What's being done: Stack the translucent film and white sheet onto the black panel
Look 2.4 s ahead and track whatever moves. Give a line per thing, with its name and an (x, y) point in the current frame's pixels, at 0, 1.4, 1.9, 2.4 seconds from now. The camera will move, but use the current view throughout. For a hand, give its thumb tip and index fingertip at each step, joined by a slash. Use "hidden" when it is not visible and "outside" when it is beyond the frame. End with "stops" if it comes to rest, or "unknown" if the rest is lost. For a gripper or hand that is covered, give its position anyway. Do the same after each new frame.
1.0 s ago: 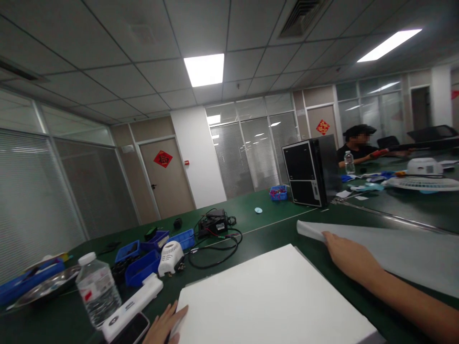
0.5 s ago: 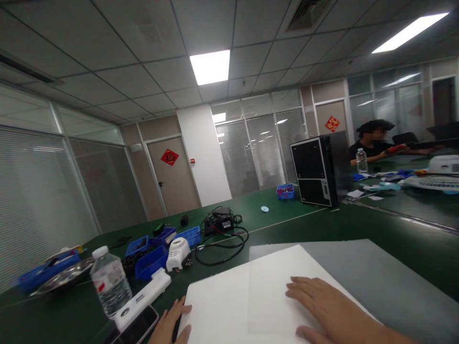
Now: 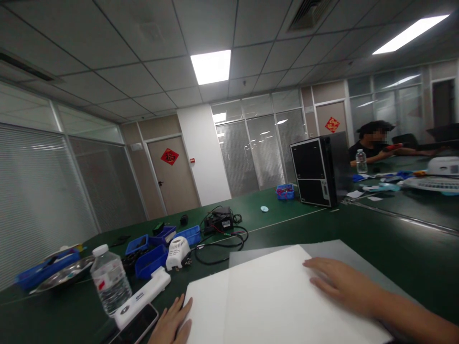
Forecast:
translucent film: (316, 294) (276, 301) (281, 308) (281, 308)
right hand: (315, 280)/(307, 268) (316, 252)/(314, 256) (319, 248)/(320, 255) (314, 257)/(321, 260)

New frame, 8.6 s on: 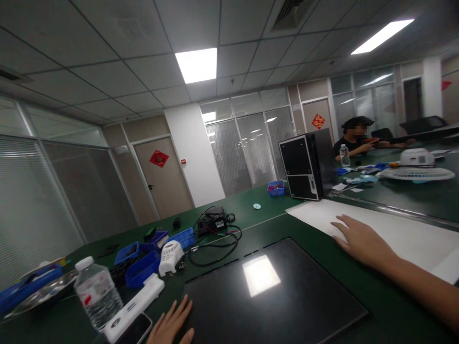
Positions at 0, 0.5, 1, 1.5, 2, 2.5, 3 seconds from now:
translucent film: (380, 234) (378, 234) (277, 289) (252, 299) (261, 300) hidden hidden
translucent film: hidden hidden (378, 237) (378, 237) (384, 236) (256, 296) (251, 301)
right hand: (334, 237)/(332, 229) (351, 241)/(342, 239) (315, 306)/(295, 305) (314, 313)/(296, 308) (343, 242)/(346, 237) (325, 306)/(297, 277) (325, 336)/(287, 291)

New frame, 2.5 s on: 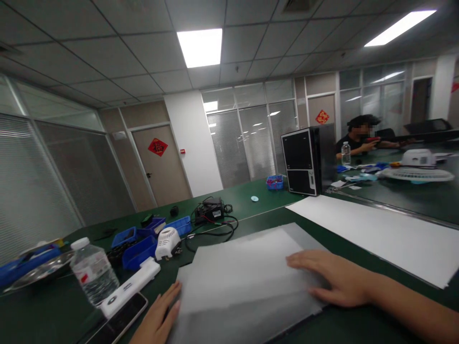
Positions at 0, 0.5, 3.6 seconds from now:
right hand: (318, 295)/(292, 266) (316, 322)/(281, 279) (329, 235)/(321, 231)

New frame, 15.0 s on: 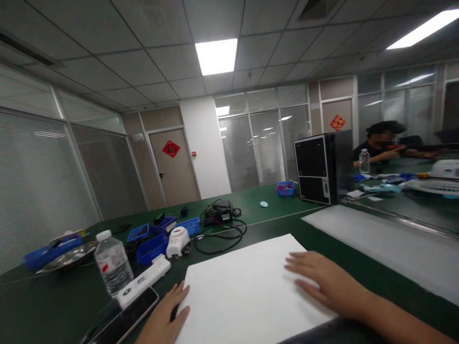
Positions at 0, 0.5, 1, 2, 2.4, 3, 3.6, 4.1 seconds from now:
translucent film: hidden hidden hidden (414, 254) (431, 258) (381, 251) (264, 290) (263, 287)
white sheet: (251, 291) (261, 291) stops
translucent film: (391, 244) (407, 251) (405, 255) (265, 289) (262, 291) (262, 291) hidden hidden
right hand: (304, 284)/(288, 267) (361, 249)/(365, 253) (350, 251)/(352, 254) (297, 317)/(274, 282) (348, 246)/(363, 242) (341, 240)/(338, 236) (299, 327)/(276, 305) (291, 329)/(267, 309)

